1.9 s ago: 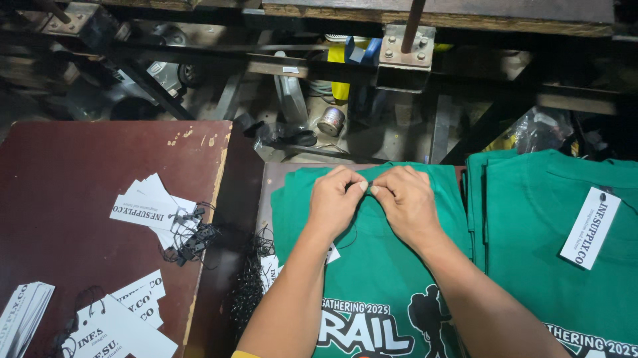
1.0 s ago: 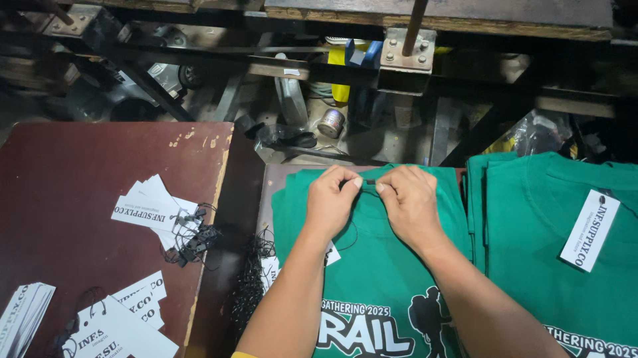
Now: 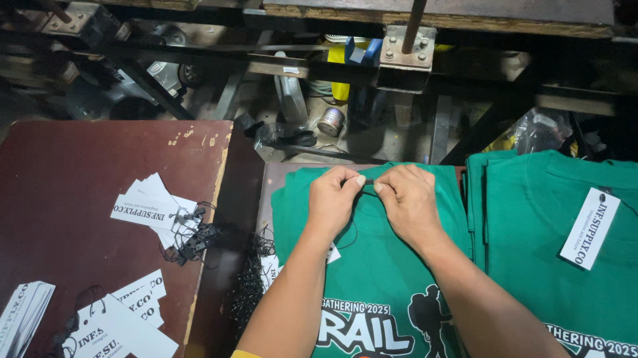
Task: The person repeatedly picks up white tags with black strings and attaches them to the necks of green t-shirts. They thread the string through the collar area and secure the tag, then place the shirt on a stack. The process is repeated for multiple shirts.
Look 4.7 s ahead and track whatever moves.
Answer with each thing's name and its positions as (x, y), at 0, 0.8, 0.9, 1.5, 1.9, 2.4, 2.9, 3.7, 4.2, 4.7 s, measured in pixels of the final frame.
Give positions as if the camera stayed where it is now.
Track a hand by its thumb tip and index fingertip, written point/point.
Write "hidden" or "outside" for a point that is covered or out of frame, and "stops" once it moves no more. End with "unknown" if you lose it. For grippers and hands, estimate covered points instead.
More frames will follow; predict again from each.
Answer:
white tag with black string: (331, 254) (332, 255) (333, 255) (333, 255) (334, 256) (332, 255) (316, 227) (361, 208) (373, 200) (369, 214)
left hand: (360, 180)/(360, 183) (365, 181)/(364, 184) (367, 182)/(365, 184) (367, 181)/(365, 184) (365, 177)/(367, 174) (357, 180)/(360, 169) (363, 172)/(365, 171) (365, 151)/(357, 153) (418, 255)/(404, 228) outside/(466, 337)
right hand: (375, 183)/(378, 189) (375, 181)/(374, 179) (375, 182)/(377, 188) (380, 180)/(381, 184) (389, 176)/(386, 178) (413, 161)/(409, 157) (387, 179)/(385, 180) (459, 151)/(456, 155) (453, 167)/(455, 166) (477, 253)/(473, 240)

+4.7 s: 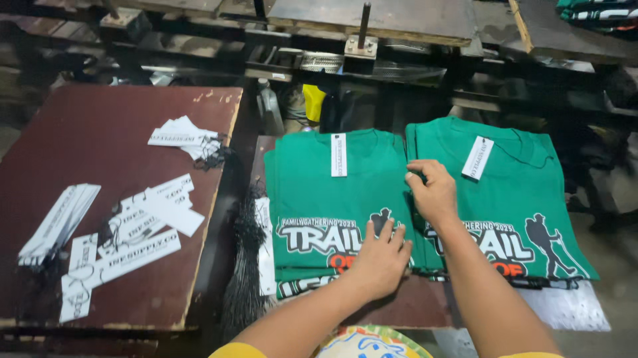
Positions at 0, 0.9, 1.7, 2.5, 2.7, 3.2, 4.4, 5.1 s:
green printed t-shirt: (341, 204) (346, 204) (397, 183) (509, 205) (503, 202) (496, 211) (496, 198) (496, 198)
white tag with black string: (339, 155) (339, 155) (393, 136) (473, 155) stops
left hand: (407, 268)/(409, 240) (377, 266)/(381, 242) (378, 233)/(400, 212) (487, 274)/(506, 253) (484, 296)/(508, 257) (376, 238)/(372, 207) (340, 228)/(330, 200) (173, 134)/(166, 117)
right hand: (411, 176)/(408, 169) (388, 165)/(394, 141) (455, 135)/(460, 96) (560, 175)/(566, 145) (558, 180)/(560, 148) (479, 140)/(482, 125) (457, 112)/(455, 123) (206, 134)/(209, 125)

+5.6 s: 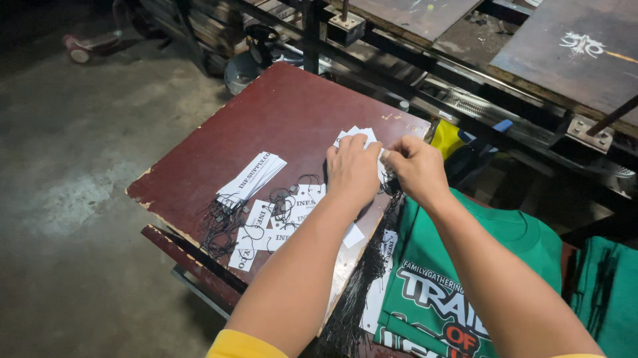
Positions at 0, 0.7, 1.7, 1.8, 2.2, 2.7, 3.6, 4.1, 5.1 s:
white tag with black string: (381, 159) (379, 155) (553, 167) (528, 198) (541, 258) (453, 237) (418, 244) (422, 240) (423, 241)
left hand: (369, 163)/(379, 148) (377, 150)/(376, 148) (464, 169)/(459, 125) (483, 207)/(514, 155) (543, 267)/(554, 247) (453, 243)/(455, 228) (480, 209)/(482, 210) (502, 226)/(507, 222) (501, 227)/(503, 226)
right hand: (386, 155)/(388, 155) (389, 155)/(389, 153) (598, 187)/(597, 191) (570, 209)/(569, 212) (547, 250)/(540, 252) (528, 256)/(520, 247) (507, 227)/(508, 222) (500, 230)/(507, 220) (506, 226)/(510, 219)

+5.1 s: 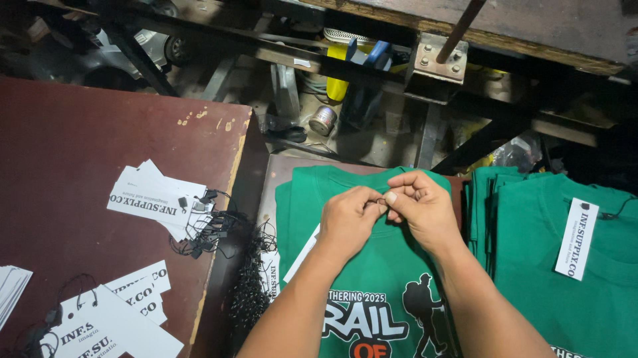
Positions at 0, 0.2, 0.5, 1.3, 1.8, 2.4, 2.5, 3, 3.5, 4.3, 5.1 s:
left hand: (379, 205)/(380, 204) (376, 203)/(378, 204) (380, 207)/(382, 197) (347, 183)/(346, 184) (348, 182)/(346, 185) (353, 189)/(351, 189) (349, 184)/(346, 185) (346, 181)/(344, 183) (366, 193)/(361, 198) (355, 188)/(352, 190) (354, 187)/(352, 189)
right hand: (388, 196)/(391, 183) (391, 192)/(393, 182) (387, 194)/(392, 182) (375, 191)/(378, 185) (375, 184)/(378, 176) (380, 171)/(378, 158) (379, 174)/(376, 169) (369, 187)/(373, 190) (375, 184)/(372, 185) (369, 199)/(374, 196) (370, 198)/(378, 194)

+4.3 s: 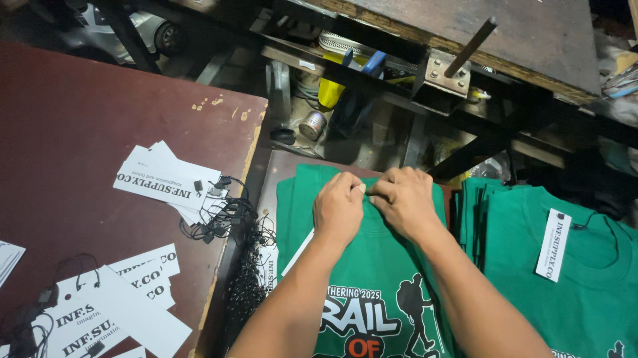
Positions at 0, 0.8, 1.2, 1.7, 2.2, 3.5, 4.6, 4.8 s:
left hand: (359, 188)/(357, 190) (359, 186)/(357, 188) (359, 186)/(357, 187) (366, 191)/(364, 193) (373, 194)/(368, 199) (375, 195)/(367, 200) (363, 189)/(363, 189) (364, 189)/(364, 189)
right hand: (371, 200)/(376, 197) (370, 200)/(378, 196) (369, 198)/(379, 195) (373, 187)/(377, 193) (378, 187)/(376, 182) (376, 192)/(378, 182) (385, 193)/(383, 194) (385, 193)/(383, 194)

